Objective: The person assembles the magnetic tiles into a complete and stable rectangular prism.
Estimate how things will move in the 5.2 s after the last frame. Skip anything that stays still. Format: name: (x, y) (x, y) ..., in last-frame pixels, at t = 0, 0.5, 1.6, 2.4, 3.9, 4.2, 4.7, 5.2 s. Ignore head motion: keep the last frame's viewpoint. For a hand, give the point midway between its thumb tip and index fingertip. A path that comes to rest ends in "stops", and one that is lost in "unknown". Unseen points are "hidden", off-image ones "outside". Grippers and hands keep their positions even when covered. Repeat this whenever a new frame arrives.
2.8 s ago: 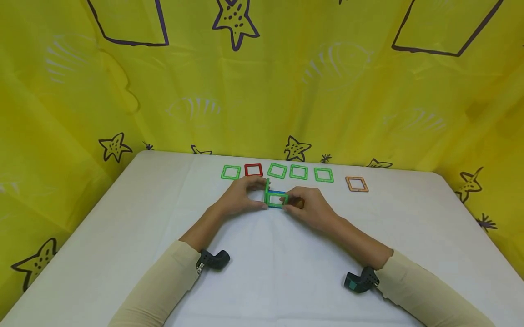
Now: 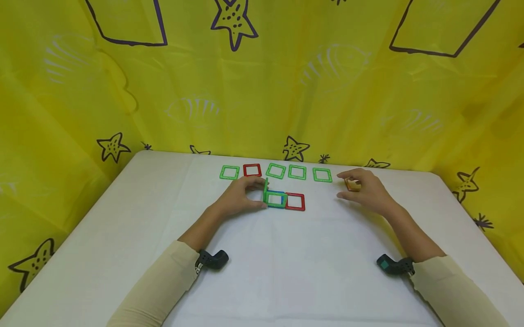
orange square magnetic tile: (354, 184) (354, 184) (354, 183) (358, 182) (352, 181) (348, 181) (340, 184) (331, 187)
right hand: (343, 186) (352, 184) (363, 182) (367, 182) (367, 182) (364, 181) (354, 183) (345, 186)

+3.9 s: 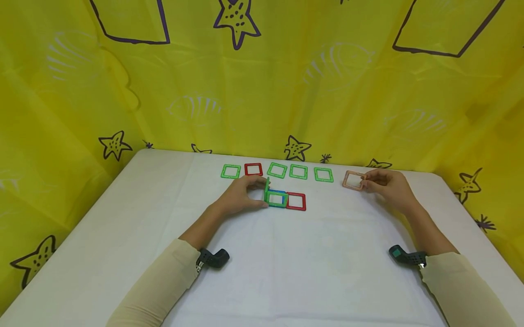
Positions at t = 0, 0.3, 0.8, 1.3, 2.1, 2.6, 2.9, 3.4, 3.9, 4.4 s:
orange square magnetic tile: (354, 181) (350, 181) (342, 184) (333, 187) (325, 189) (321, 190) (319, 190) (314, 192) (310, 195) (306, 198)
right hand: (368, 182) (365, 182) (356, 183) (347, 186) (340, 189) (336, 190) (334, 191) (329, 194) (325, 196) (322, 198)

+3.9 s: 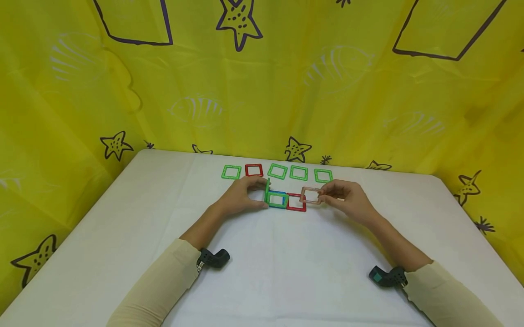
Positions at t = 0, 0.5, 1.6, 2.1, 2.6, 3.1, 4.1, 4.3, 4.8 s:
orange square magnetic tile: (310, 196) (307, 199) (302, 202) (299, 202) stops
right hand: (326, 197) (322, 199) (317, 201) (314, 204) (312, 204) (311, 203) (312, 204) (312, 203) (309, 209)

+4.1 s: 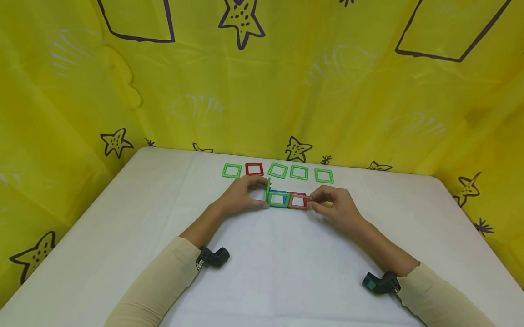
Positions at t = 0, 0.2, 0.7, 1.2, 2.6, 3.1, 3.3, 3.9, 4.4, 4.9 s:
magnetic tile assembly with blue and red base: (281, 196) (281, 196) (280, 196) (280, 196) (277, 198) (274, 200) (273, 201) stops
green square magnetic tile: (278, 200) (278, 200) (278, 200) (278, 200) (268, 196) (265, 195) stops
orange square magnetic tile: (298, 202) (298, 202) (298, 201) (297, 201) (282, 212) (273, 211) (269, 212) (261, 214) stops
right hand: (312, 203) (312, 202) (309, 208) (307, 210) (291, 229) (305, 203) (310, 196) (323, 178) (330, 174) (331, 177)

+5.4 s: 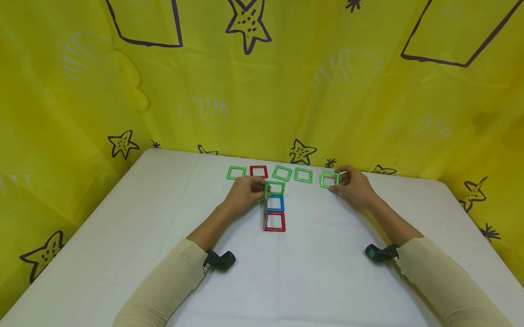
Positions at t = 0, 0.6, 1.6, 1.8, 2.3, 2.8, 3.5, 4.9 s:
green square magnetic tile: (330, 180) (331, 179) (323, 181) (322, 182) (319, 185) (314, 189) (307, 195) (293, 198)
right hand: (338, 180) (342, 179) (331, 187) (330, 188) (326, 192) (320, 198) (312, 204) (297, 210)

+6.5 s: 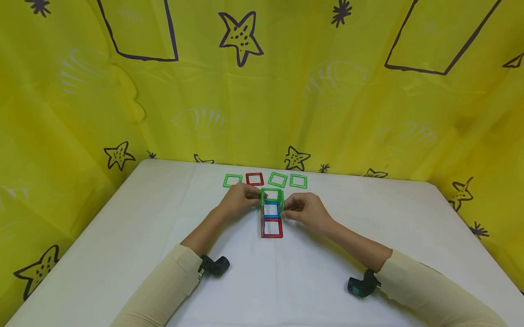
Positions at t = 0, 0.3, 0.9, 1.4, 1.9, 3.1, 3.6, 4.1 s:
right hand: (285, 214) (286, 213) (285, 211) (285, 211) (285, 211) (292, 206) (299, 192) (302, 184)

